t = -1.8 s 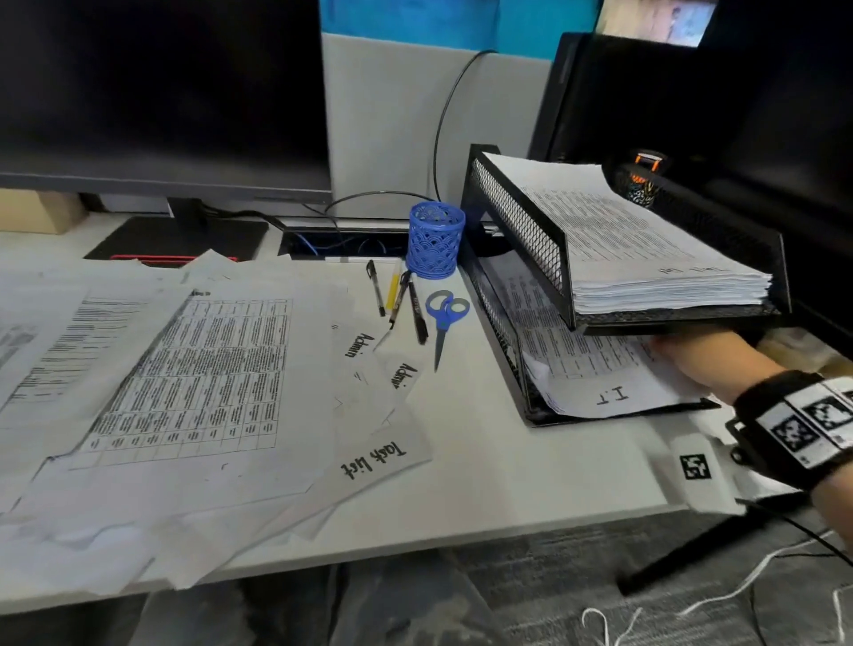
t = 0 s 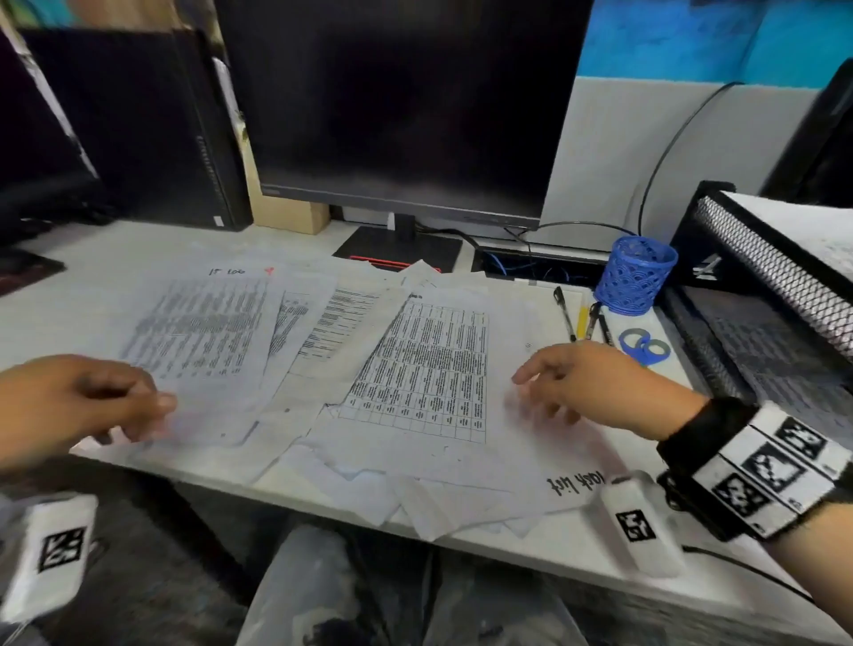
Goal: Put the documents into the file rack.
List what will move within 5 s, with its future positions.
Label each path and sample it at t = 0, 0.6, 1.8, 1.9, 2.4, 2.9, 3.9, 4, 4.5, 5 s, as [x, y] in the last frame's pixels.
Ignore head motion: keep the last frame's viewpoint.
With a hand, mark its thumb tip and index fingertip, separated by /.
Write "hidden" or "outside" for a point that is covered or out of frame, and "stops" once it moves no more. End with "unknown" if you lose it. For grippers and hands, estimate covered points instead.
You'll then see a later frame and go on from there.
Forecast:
paper stack marked IT Log with red 9: [213, 340] [250, 336] [295, 351] [302, 351] [285, 329] [335, 296] [311, 302] [314, 329] [320, 327] [274, 374]
left hand: [157, 410]/[148, 418] [243, 417]/[270, 369] [221, 344]/[204, 307] [218, 356]/[200, 319] [199, 324]/[199, 316] [276, 223]/[275, 201] [238, 253]/[240, 255] [251, 267]/[255, 266] [264, 277]/[260, 256] [200, 338]/[172, 321]
right hand: [527, 390]/[516, 389] [338, 330]/[343, 328] [418, 321]/[427, 322] [424, 320]/[430, 319] [459, 296]/[464, 298] [475, 272]/[473, 268] [486, 336]/[481, 320] [483, 327]/[478, 311] [485, 355]/[479, 336] [438, 389]/[437, 368]

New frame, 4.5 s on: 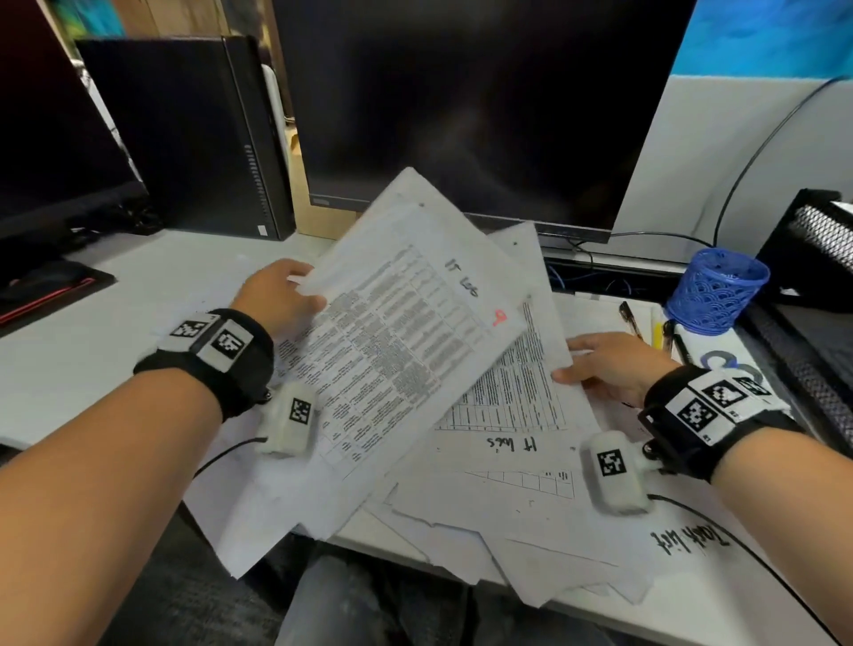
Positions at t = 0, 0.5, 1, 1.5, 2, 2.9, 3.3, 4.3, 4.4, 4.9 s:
paper stack marked IT Log with red 9: [386, 353] [338, 401] [342, 400] [306, 388] [336, 406] [321, 383] [316, 381] [320, 339] [324, 343] [331, 384]
left hand: [324, 297]/[318, 275] [257, 361]/[227, 341] [265, 359]/[241, 355] [218, 350]/[192, 333] [262, 367]/[244, 351] [242, 333]/[215, 336] [245, 354]/[217, 357] [249, 341]/[267, 318] [270, 337]/[278, 316] [275, 334]/[259, 320]
right hand: [559, 381]/[550, 360] [509, 419]/[504, 395] [448, 422]/[451, 398] [454, 430]/[452, 421] [464, 423]/[478, 394] [406, 396]/[377, 386] [408, 362]/[410, 375] [369, 316]/[362, 296] [369, 316]/[364, 291] [393, 335]/[392, 335]

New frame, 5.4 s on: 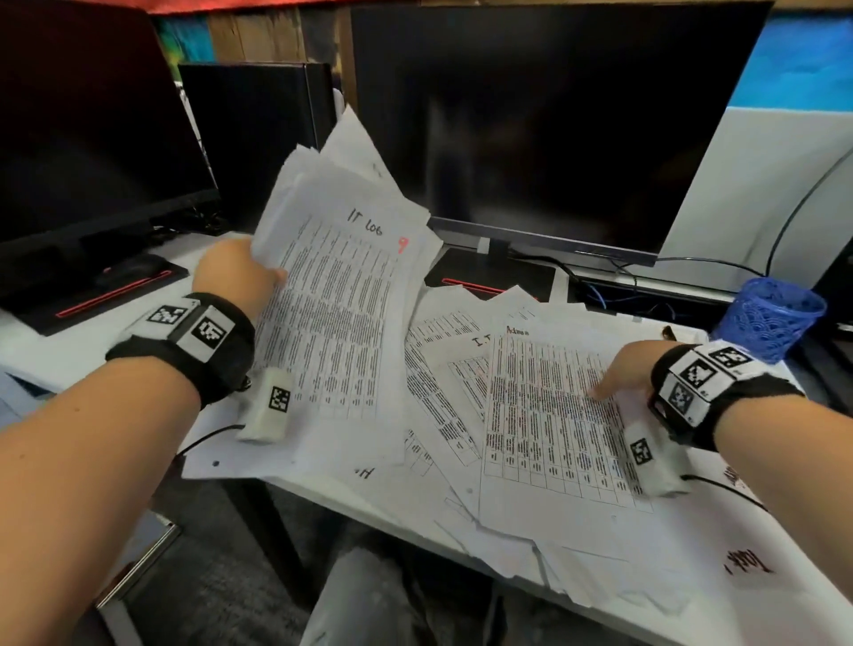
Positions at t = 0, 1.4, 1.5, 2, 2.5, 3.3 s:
paper stack marked IT Log with red 9: [336, 320] [524, 415] [527, 414] [534, 346] [564, 200] [560, 262]
left hand: [280, 271]/[266, 258] [452, 378]/[438, 365] [460, 387]/[434, 364] [463, 317]/[467, 288] [458, 178]/[450, 140] [467, 238]/[459, 221]
right hand: [588, 389]/[617, 378] [613, 384]/[618, 394] [601, 381]/[618, 391] [627, 333]/[610, 334] [680, 200]/[681, 161] [714, 100]/[736, 48]

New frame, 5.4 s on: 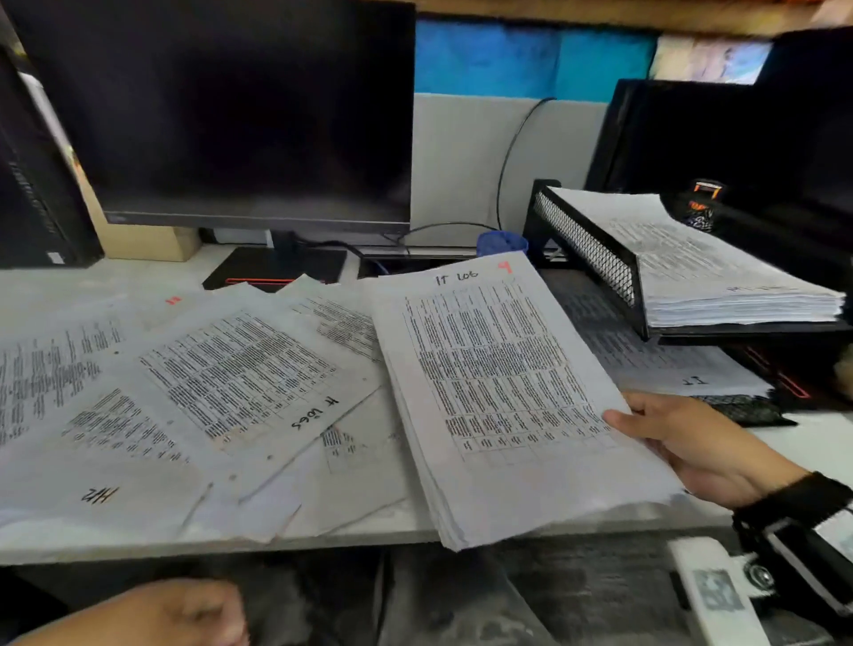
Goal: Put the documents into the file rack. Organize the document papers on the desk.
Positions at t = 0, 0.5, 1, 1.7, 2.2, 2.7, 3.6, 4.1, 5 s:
paper stack marked IT Logs: [240, 380] [240, 380] [240, 380] [240, 380] [240, 380] [240, 380] [252, 376] [245, 336] [283, 373]

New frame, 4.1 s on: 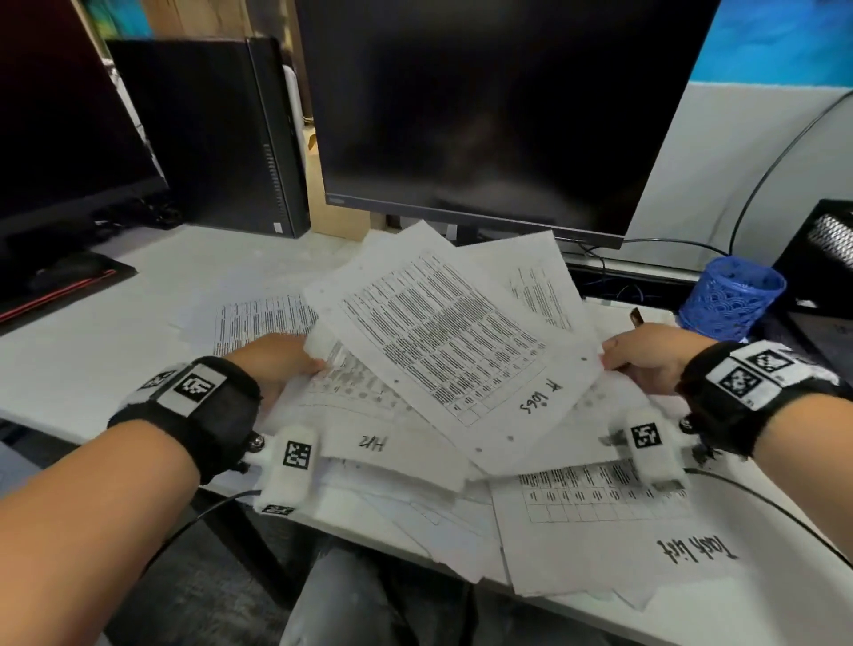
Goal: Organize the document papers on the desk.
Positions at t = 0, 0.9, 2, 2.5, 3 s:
paper stack marked IT Logs: [446, 340] [481, 388] [531, 383] [549, 380] [567, 376]
left hand: [320, 366]/[315, 354] [375, 362]/[386, 352] [311, 399]/[273, 352] [310, 327]/[300, 307] [398, 357]/[416, 322]
right hand: [601, 374]/[595, 370] [561, 367]/[554, 382] [599, 401]/[591, 383] unknown

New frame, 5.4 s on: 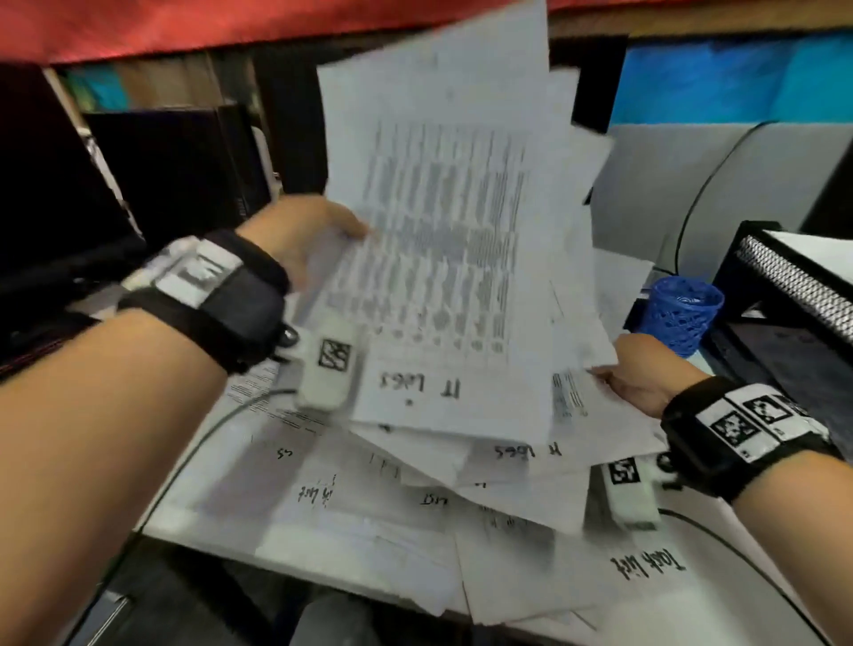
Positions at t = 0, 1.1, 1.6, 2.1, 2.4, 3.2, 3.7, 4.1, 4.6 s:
paper stack marked IT Logs: [446, 253] [464, 349] [507, 385] [546, 418] [546, 408] [479, 325] [482, 295] [487, 306] [463, 274]
left hand: [370, 233]/[363, 230] [401, 318]/[402, 298] [375, 353]/[363, 357] [446, 385]/[432, 387] [430, 368]/[427, 372] [400, 278]/[394, 258] [397, 258]/[384, 232] [395, 266]/[392, 230] [351, 211]/[356, 188]
right hand: [591, 366]/[594, 366] [651, 272]/[595, 294] unknown

